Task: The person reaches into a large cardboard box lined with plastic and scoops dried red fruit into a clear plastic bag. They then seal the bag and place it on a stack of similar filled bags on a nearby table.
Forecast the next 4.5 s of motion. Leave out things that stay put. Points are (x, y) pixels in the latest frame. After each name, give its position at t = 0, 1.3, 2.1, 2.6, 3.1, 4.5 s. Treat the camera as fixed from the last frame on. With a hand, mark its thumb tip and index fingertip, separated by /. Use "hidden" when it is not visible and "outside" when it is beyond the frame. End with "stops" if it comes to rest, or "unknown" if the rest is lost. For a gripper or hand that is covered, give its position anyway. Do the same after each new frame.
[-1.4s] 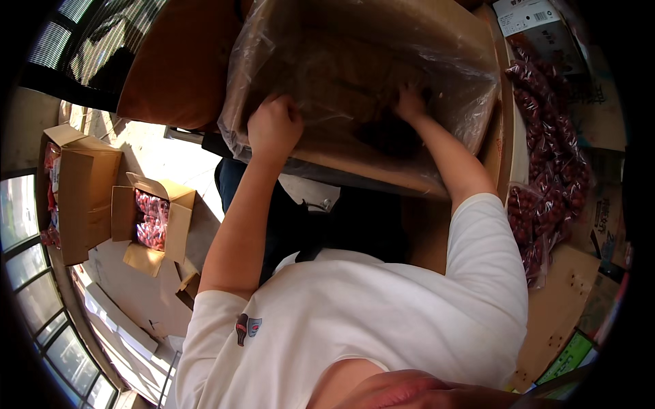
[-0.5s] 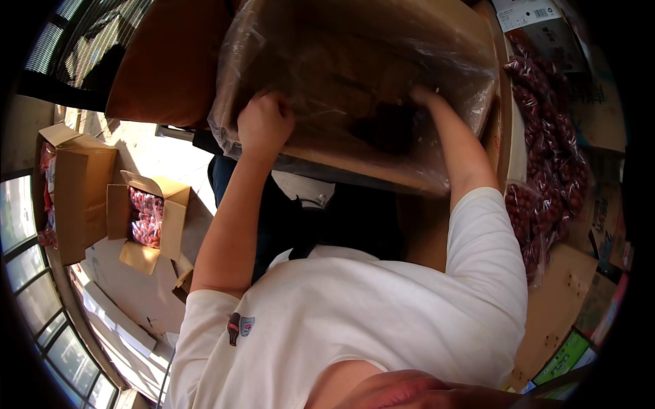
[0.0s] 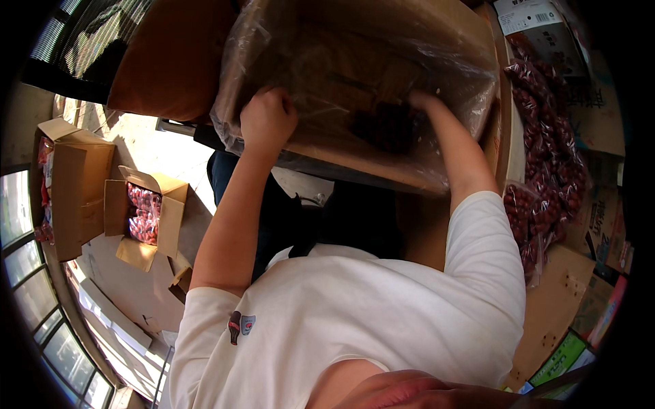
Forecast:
left hand: (285, 104)/(287, 104) (287, 102)/(288, 103) (283, 102)/(286, 92) (288, 106)/(290, 86) (289, 107)/(290, 84) (294, 104)/(290, 79)
right hand: (406, 101)/(407, 97) (382, 133)/(388, 103) (387, 150)/(378, 120) (388, 150)/(377, 122) (389, 150)/(380, 129) (389, 149)/(382, 131)

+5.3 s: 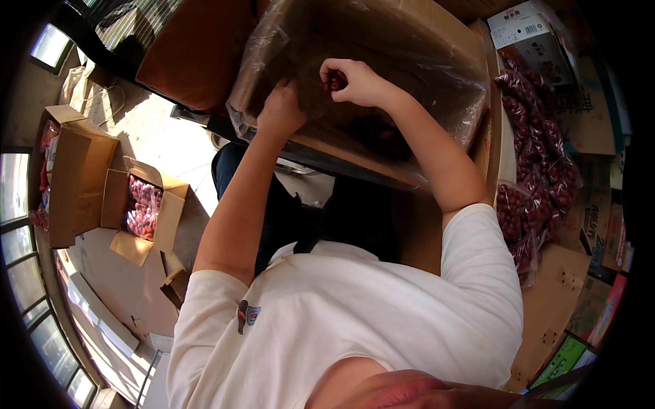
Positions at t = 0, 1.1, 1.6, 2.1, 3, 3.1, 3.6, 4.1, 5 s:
clear plastic bag: (310, 82) (309, 93) (310, 95) (311, 94) (315, 88) (315, 87) (315, 87) (315, 87) (307, 92)
handful of dried red fruit: (335, 81) (312, 90) (313, 90) (312, 92) hidden hidden hidden hidden hidden
handful of dried red fruit: hidden hidden hidden hidden (369, 135) (369, 134) (367, 134) (373, 131) (310, 83)
right hand: (336, 96)/(331, 83) (319, 102)/(304, 94) (315, 105)/(301, 94) (317, 101)/(303, 87) (371, 151)/(358, 121) (371, 150)/(358, 121) (371, 149)/(355, 126) (374, 143)/(363, 126) (308, 104)/(305, 88)

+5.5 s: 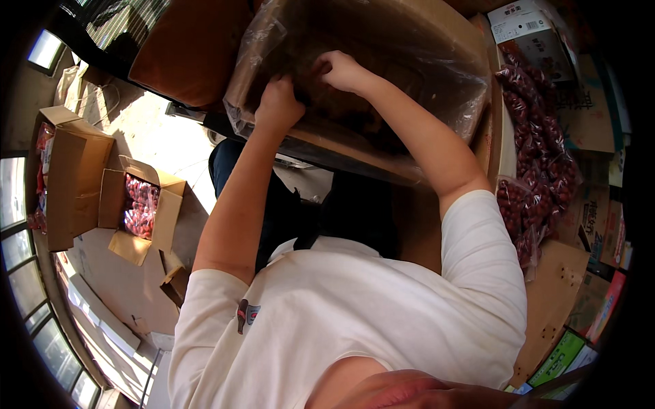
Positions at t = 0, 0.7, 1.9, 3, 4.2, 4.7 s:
right hand: (320, 85)/(315, 74) (331, 104)/(328, 96) (348, 130)/(335, 125) (357, 134)/(346, 128) (387, 132)/(381, 119) (378, 141)/(373, 126)

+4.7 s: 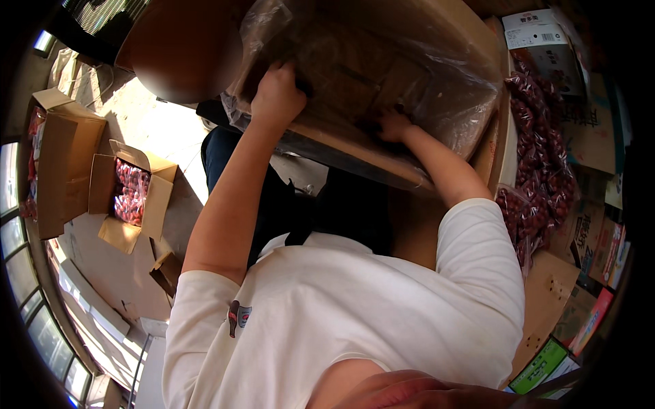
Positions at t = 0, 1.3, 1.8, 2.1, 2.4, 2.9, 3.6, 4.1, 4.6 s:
handful of dried red fruit: (381, 128) (387, 132) (387, 133) (387, 131) (388, 128) (351, 78) hidden hidden hidden
right hand: (377, 134)/(373, 119) (393, 150)/(381, 126) (392, 148)/(379, 125) (392, 146)/(378, 123) (392, 141)/(382, 122) (342, 71)/(343, 66) (349, 55)/(339, 58) (372, 134)/(372, 110) (378, 140)/(369, 119)

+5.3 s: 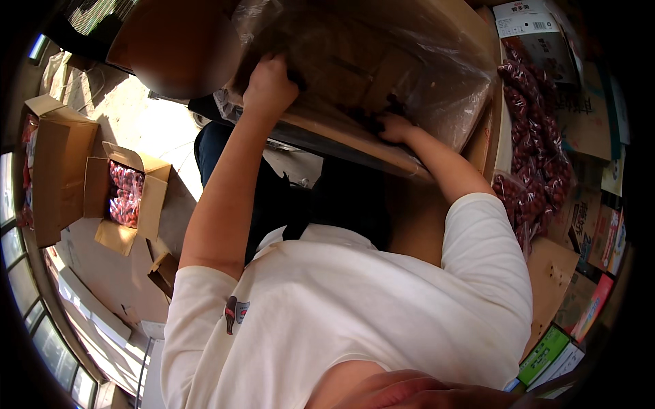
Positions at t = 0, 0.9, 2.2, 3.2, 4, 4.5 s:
handful of dried red fruit: (378, 126) (379, 128) (356, 72) (302, 59) hidden hidden
right hand: (380, 135)/(375, 118) (379, 135)/(376, 123) (348, 54)/(349, 58) (311, 36)/(302, 43) (325, 72)/(326, 65) (335, 65)/(333, 63)

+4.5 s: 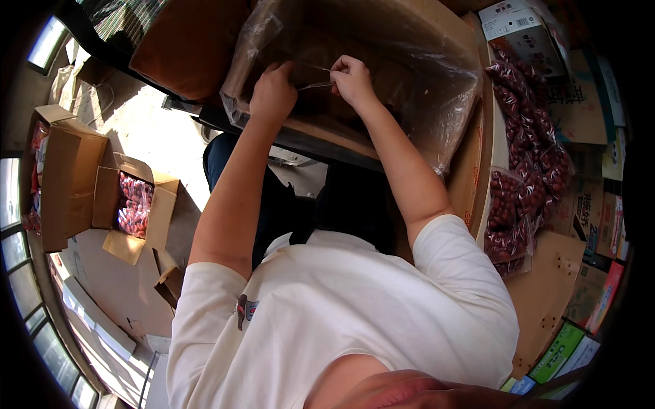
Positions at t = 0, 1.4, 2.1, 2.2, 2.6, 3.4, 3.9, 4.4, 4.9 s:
handful of dried red fruit: hidden hidden (363, 130) (364, 129) (374, 134) (380, 137) (381, 136) (376, 98) (315, 62)
right hand: (332, 77)/(331, 76) (357, 129)/(346, 125) (362, 138)/(352, 128) (363, 138)/(353, 129) (376, 142)/(368, 133) (380, 145)/(378, 134) (378, 144)/(378, 132) (367, 98)/(370, 94) (327, 39)/(317, 47)

